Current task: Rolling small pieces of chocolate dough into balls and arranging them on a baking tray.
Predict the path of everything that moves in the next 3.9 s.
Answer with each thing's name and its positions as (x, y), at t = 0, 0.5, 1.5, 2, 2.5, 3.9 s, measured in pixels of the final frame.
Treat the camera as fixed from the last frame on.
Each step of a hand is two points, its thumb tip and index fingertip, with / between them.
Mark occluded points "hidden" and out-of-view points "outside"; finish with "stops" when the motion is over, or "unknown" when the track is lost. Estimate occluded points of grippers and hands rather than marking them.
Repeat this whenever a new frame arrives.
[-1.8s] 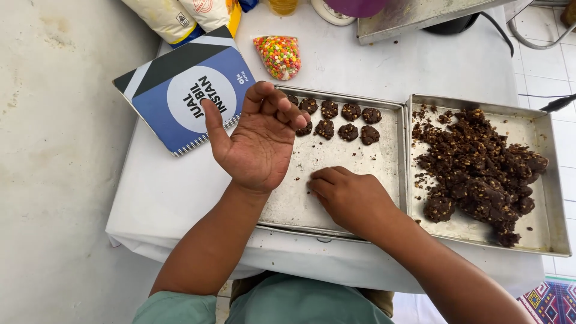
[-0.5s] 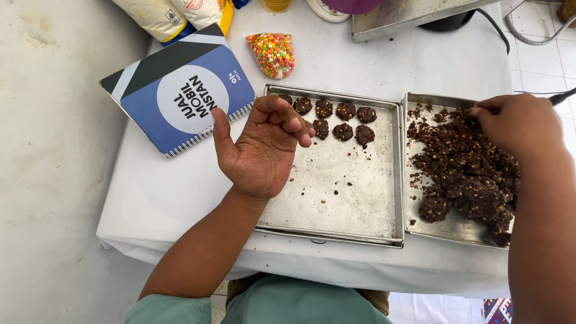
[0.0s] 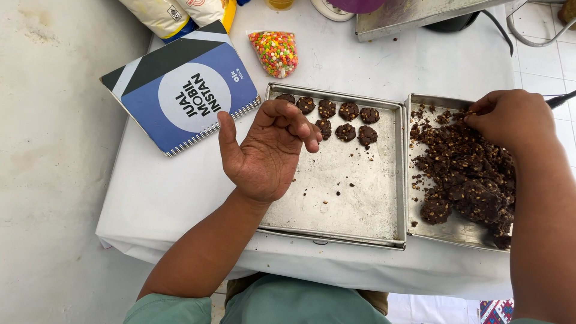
right hand: (469, 121)/(475, 118) (464, 113)/(472, 116) (465, 131)/(479, 125) (485, 139)/(495, 132) (489, 141)/(498, 136) (497, 138)/(496, 125)

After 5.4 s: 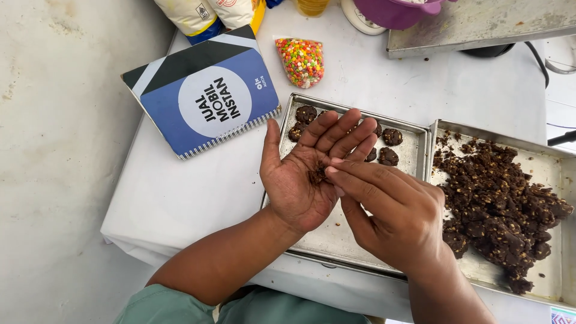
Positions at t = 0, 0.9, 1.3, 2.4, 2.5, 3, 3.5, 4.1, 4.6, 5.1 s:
small piece of chocolate dough: (318, 173) (307, 171) (304, 170) (324, 183) (326, 183) (326, 186) (325, 188) (310, 175) (302, 168) (294, 161)
left hand: (271, 121)/(335, 118) (260, 117)/(327, 103) (259, 115)/(324, 89) (307, 119)/(371, 115) (316, 122)/(380, 124) (316, 125)/(377, 127) (310, 123)/(371, 126) (272, 123)/(324, 111) (260, 116)/(318, 92) (242, 122)/(292, 102)
right hand: (347, 178)/(331, 173) (310, 211)/(301, 173) (312, 221)/(315, 160) (332, 187)/(321, 161) (333, 181)/(321, 167) (329, 184)/(329, 182) (334, 181)/(326, 173) (321, 187)/(314, 169) (302, 218)/(299, 167) (312, 226)/(315, 174)

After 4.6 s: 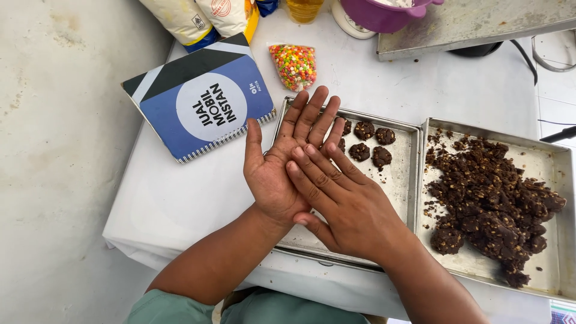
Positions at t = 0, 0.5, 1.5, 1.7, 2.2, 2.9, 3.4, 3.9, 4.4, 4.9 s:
left hand: (252, 119)/(305, 94) (235, 126)/(281, 104) (241, 133)/(296, 120) stops
right hand: (295, 215)/(290, 166) (305, 223)/(304, 171) (480, 174)/(485, 155) (515, 162)/(522, 155) (485, 148)/(496, 153) (460, 149)/(469, 153) (435, 164)/(429, 144) (428, 168)/(427, 148) (433, 165)/(427, 151) (442, 151)/(434, 141)

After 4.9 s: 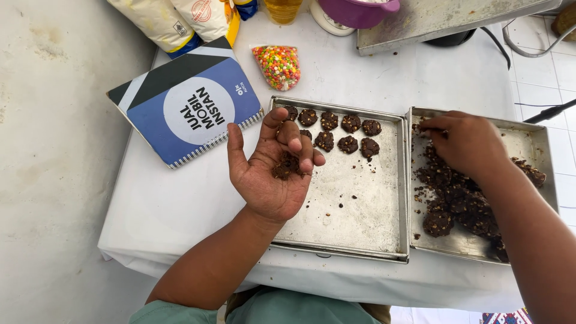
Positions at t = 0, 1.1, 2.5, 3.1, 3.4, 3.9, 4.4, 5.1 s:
left hand: (233, 128)/(286, 116) (227, 129)/(281, 114) (237, 121)/(287, 98) (233, 122)/(282, 101) (235, 121)/(286, 116) (235, 126)/(284, 115) (242, 124)/(293, 98) (237, 124)/(297, 86)
right hand: (428, 137)/(421, 128) (436, 140)/(430, 122) (372, 166)/(363, 130) (301, 168)/(283, 164) (307, 170)/(284, 167) (448, 146)/(442, 134) (323, 191)/(323, 142) (288, 221)/(283, 157)

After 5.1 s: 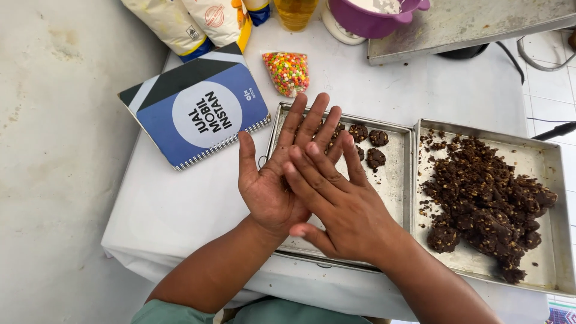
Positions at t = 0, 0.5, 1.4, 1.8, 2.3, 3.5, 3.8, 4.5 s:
small piece of chocolate dough: (288, 183) (296, 185) (298, 179) (304, 187) (301, 183) (308, 176) (306, 179) (300, 171)
left hand: (244, 131)/(305, 96) (247, 134)/(311, 97) (244, 134)/(306, 95) (252, 137)/(315, 98) (250, 134)/(309, 97) (258, 128)/(315, 111) (262, 127)/(321, 113) (253, 130)/(312, 113)
right hand: (290, 231)/(288, 166) (303, 231)/(301, 175) (311, 207)/(305, 187) (312, 204)/(311, 182) (308, 201)/(307, 165) (330, 189)/(306, 163) (321, 191)/(298, 173) (313, 189)/(303, 184)

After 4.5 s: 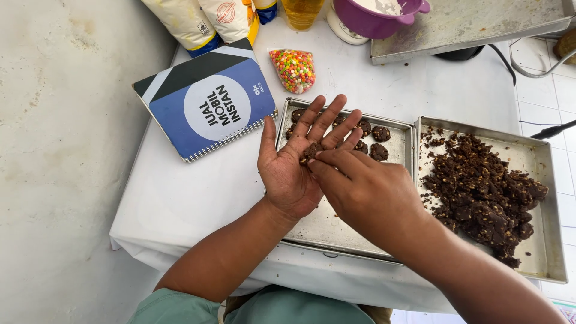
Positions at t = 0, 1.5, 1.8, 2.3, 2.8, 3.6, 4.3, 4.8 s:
small piece of chocolate dough: (312, 155) hidden hidden (319, 162) (319, 163) (317, 172) (308, 169) (302, 166)
left hand: (267, 115)/(324, 100) (265, 115)/(320, 94) (267, 115)/(326, 91) (267, 117)/(329, 88) (270, 119)/(330, 89) (269, 120)/(327, 91) (269, 119)/(331, 92) (257, 117)/(314, 87)
right hand: (325, 171)/(315, 166) (297, 205)/(298, 150) (300, 212)/(299, 152) (324, 191)/(326, 141) (317, 181)/(321, 144) (315, 179)/(308, 160) (313, 183)/(303, 181) (303, 194)/(301, 175)

